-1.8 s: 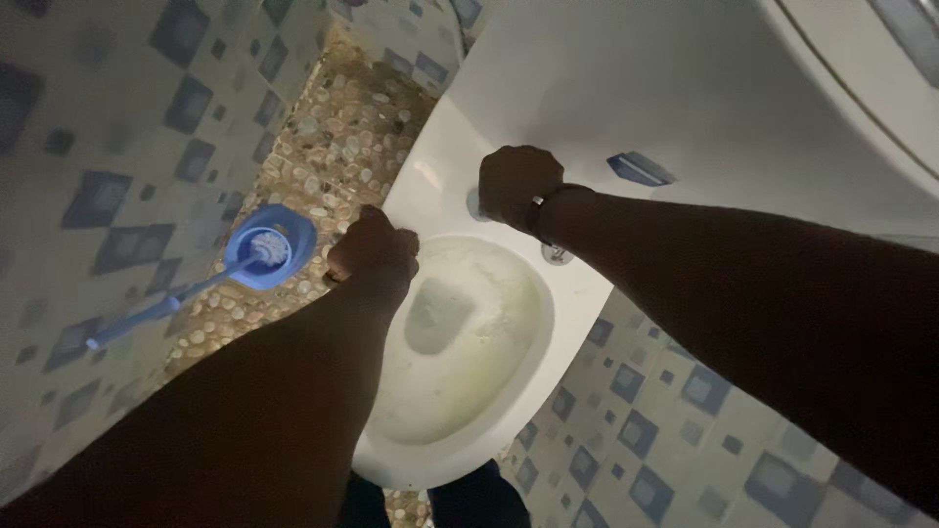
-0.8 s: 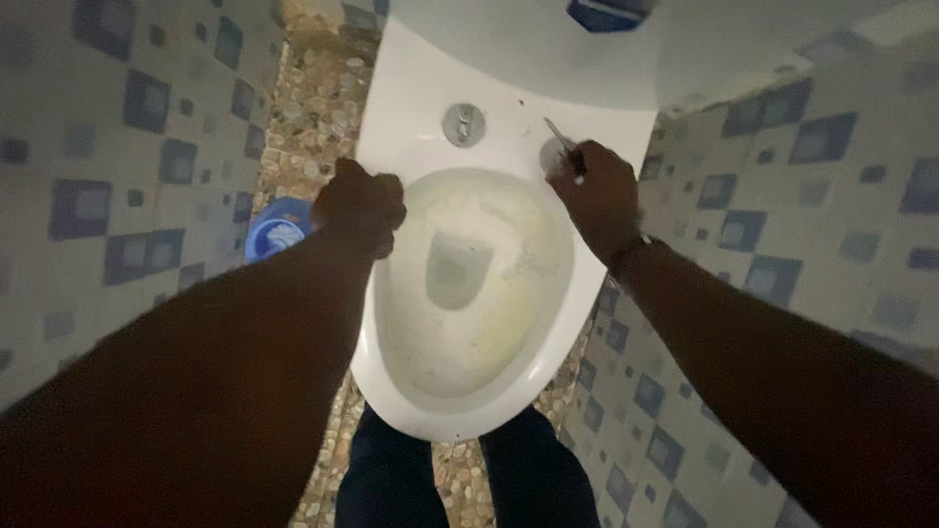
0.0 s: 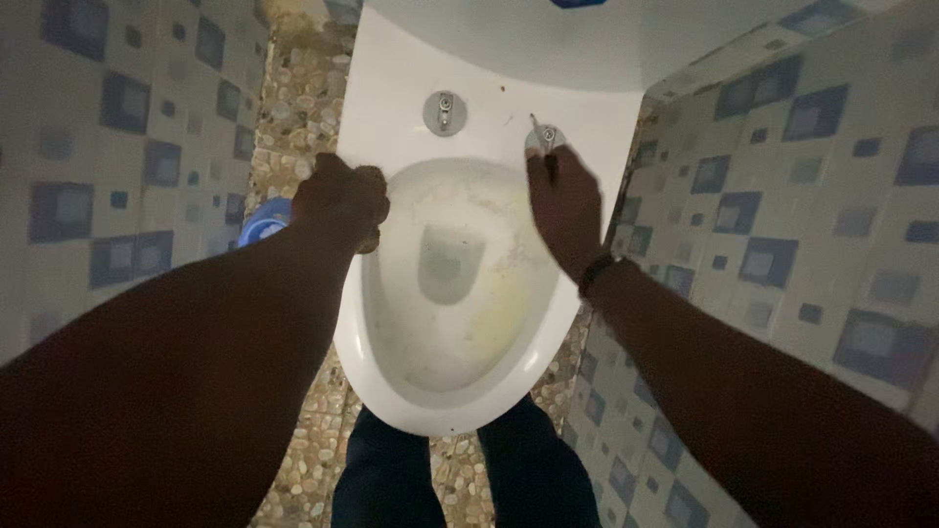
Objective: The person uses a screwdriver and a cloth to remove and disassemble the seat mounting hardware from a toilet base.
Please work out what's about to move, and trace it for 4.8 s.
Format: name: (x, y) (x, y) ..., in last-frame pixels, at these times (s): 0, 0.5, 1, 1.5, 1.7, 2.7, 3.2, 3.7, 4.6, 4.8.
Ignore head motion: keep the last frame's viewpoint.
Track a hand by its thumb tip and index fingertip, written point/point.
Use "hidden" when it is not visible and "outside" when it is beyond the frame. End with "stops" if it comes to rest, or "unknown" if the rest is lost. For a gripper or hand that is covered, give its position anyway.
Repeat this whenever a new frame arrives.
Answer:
black-handled screwdriver: (547, 150) (465, 140) (441, 125) (496, 165) (572, 166) (605, 230) (621, 227) (619, 239) (599, 238) (602, 232)
brown cloth: (367, 238) (367, 240) (373, 189) (366, 232) (370, 235) (353, 208) (411, 89) (519, 113) (398, 130) (405, 61)
left hand: (385, 198)/(334, 182) (380, 197)/(335, 180) (376, 201)/(347, 175) (387, 199)/(336, 181) (391, 208)/(332, 183) (367, 173)/(328, 145) (434, 81)/(421, 60) (522, 136)/(511, 127) (421, 112)/(399, 92) (436, 90)/(425, 71)
right hand: (529, 159)/(547, 177) (447, 146)/(472, 156) (442, 132)/(457, 140) (482, 175)/(502, 181) (535, 176)/(565, 173) (590, 243)/(597, 231) (603, 242)/(609, 233) (602, 246)/(605, 248) (586, 253)/(587, 250) (589, 248)/(591, 244)

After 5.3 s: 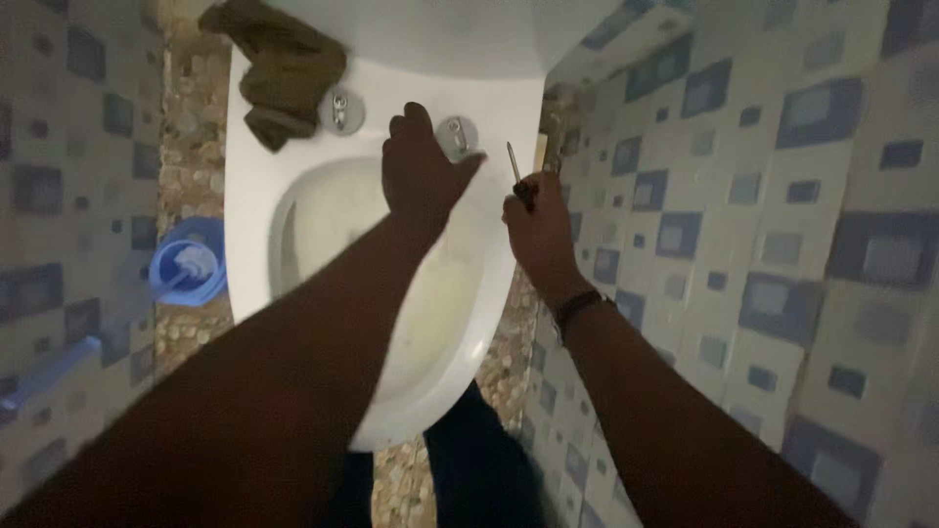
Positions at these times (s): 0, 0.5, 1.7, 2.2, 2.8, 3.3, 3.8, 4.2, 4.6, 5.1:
black-handled screwdriver: (519, 182) (521, 176) (520, 218) (555, 151) hidden hidden hidden hidden hidden hidden
round seat hinge mount with bolt: (458, 136) (455, 133) (461, 105) (443, 98) hidden hidden hidden hidden hidden hidden
left hand: (478, 155)/(426, 131) (457, 156)/(449, 116) (478, 138)/(456, 83) (417, 94)/(423, 62) unknown
right hand: (511, 199)/(520, 194) (512, 192)/(522, 183) (511, 230)/(518, 222) (518, 160)/(495, 158) unknown

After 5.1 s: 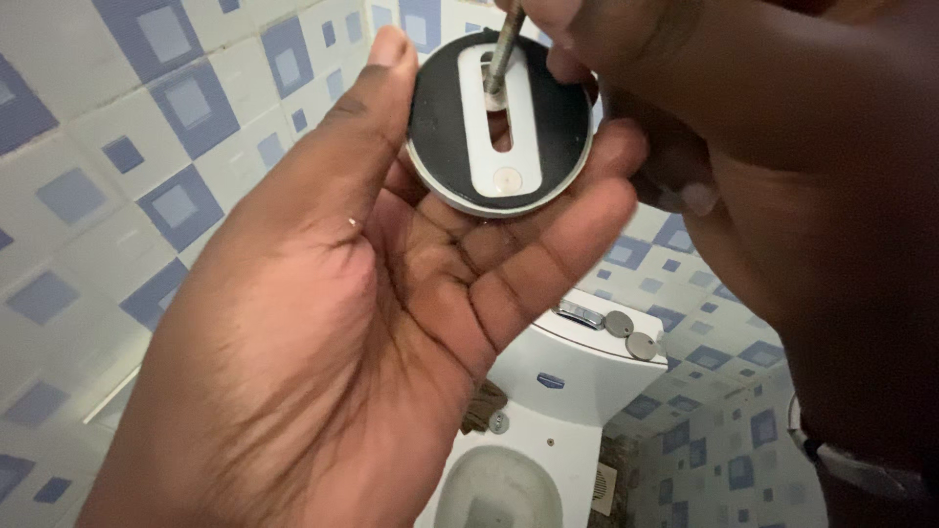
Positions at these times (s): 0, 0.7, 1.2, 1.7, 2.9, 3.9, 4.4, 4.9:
black-handled screwdriver: hidden outside (641, 225) (674, 279) (619, 339) (621, 333) (638, 328) outside
round seat hinge mount with bolt: (500, 125) (495, 164) (488, 263) (536, 317) (520, 355) (524, 353) (527, 342) (655, 7)
left hand: (358, 65)/(509, 65) (374, 91)/(504, 99) (417, 224)/(478, 240) (475, 326)/(524, 314) (490, 365)/(501, 353) (496, 362)/(505, 353) (500, 354)/(510, 341) (609, 54)/(616, 53)
right hand: (594, 4)/(578, 54) (596, 54)/(564, 62) (561, 257)/(543, 246) (608, 295)/(590, 288) (562, 368)/(566, 351) (566, 361)/(571, 353) (573, 347)/(570, 339) (764, 69)/(728, 63)

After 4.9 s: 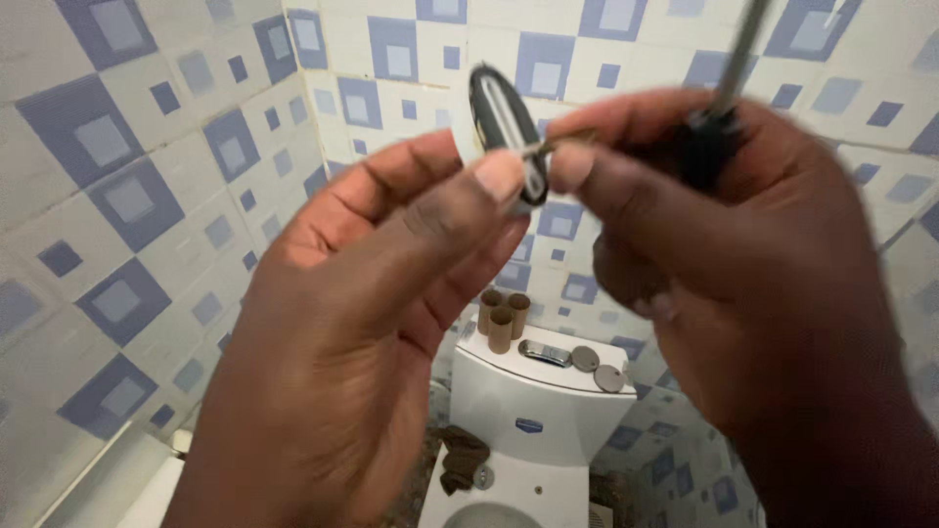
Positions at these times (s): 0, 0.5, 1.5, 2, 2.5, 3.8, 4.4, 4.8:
black-handled screwdriver: (716, 125) (761, 69) (721, 85) (752, 55) (799, 65) (676, 209) (660, 244) (654, 261)
round seat hinge mount with bolt: (502, 139) (471, 78) (450, 125) (460, 133) (470, 135) (541, 230) (542, 274) (545, 291)
left hand: (463, 185)/(482, 171) (417, 135)/(441, 114) (386, 160)/(422, 180) (392, 151)/(419, 171) (390, 162)/(413, 179) (486, 222)/(514, 230) (515, 275)/(528, 251) (535, 290)/(523, 273)
right hand: (593, 180)/(573, 170) (604, 118)/(583, 84) (560, 147)/(547, 104) (566, 126)/(547, 79) (634, 102)/(593, 73) (582, 245)/(573, 235) (585, 268)/(559, 280) (582, 279)/(561, 294)

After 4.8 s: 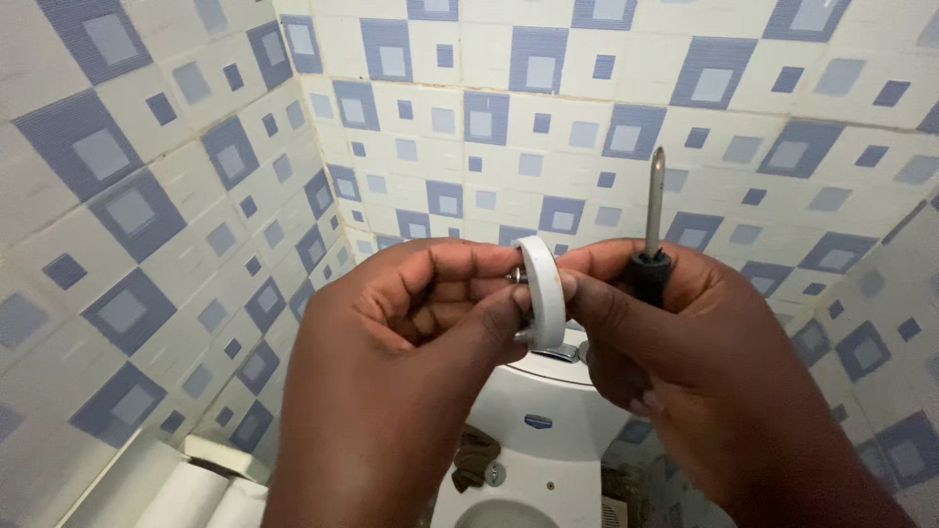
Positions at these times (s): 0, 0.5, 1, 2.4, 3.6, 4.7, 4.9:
black-handled screwdriver: (651, 258) (652, 285) (644, 300) (626, 323) (561, 443) (557, 444) (559, 471)
round seat hinge mount with bolt: (540, 292) (545, 316) (547, 331) (558, 362) (509, 446) (520, 514) outside
left hand: (527, 292)/(516, 274) (528, 310)/(512, 297) (526, 324)/(513, 312) (530, 332)/(555, 333) (503, 439)/(506, 434) (513, 508)/(513, 505) outside
right hand: (578, 279)/(558, 294) (583, 324)/(574, 313) (583, 327)/(580, 324) (584, 334)/(568, 337) (563, 439)/(557, 441) (560, 446)/(564, 443) (562, 474)/(565, 474)

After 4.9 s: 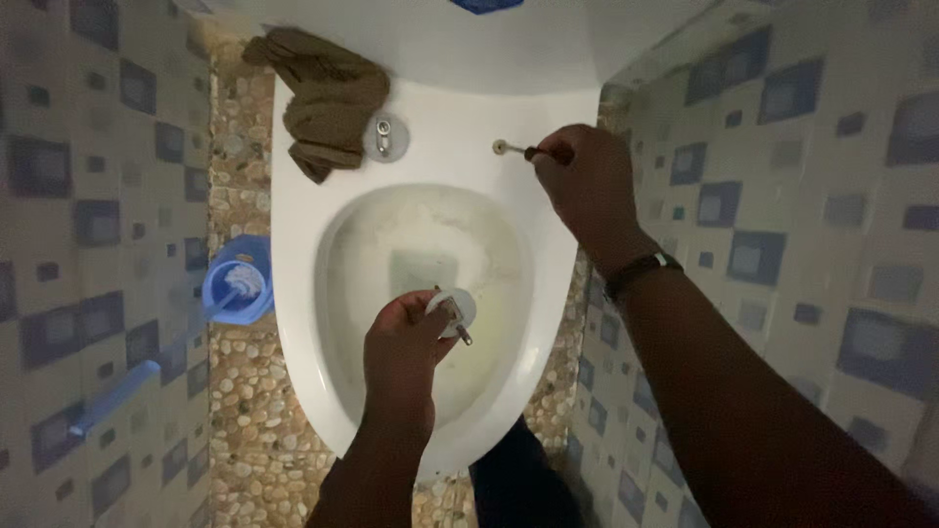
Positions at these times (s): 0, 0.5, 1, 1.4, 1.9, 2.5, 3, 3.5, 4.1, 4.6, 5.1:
black-handled screwdriver: (534, 153) (527, 159) (525, 156) (545, 207) (571, 188) (565, 175) (562, 170) (558, 159) (552, 152) (551, 148) (553, 165)
round seat hinge mount with bolt: (452, 312) (449, 303) (440, 296) (473, 204) (509, 191) (514, 178) (514, 175) (510, 166) stops
left hand: (444, 304)/(443, 297) (444, 299)/(442, 290) (430, 289)/(429, 281) (463, 205)/(461, 195) (506, 188)/(504, 176) (513, 172)/(512, 161) (514, 169)/(513, 160) (484, 179)/(491, 161) (506, 153)/(487, 147) (508, 151)/(475, 155) (498, 153)/(476, 150)
right hand: (540, 159)/(545, 158) (530, 153)/(534, 154) (530, 160)/(548, 157) (543, 225)/(548, 217) (551, 199)/(542, 202) (534, 183)/(532, 186) (533, 181)/(532, 187) (533, 166)/(529, 176) (525, 167)/(525, 176) (523, 166)/(526, 179) (566, 169)/(573, 167)

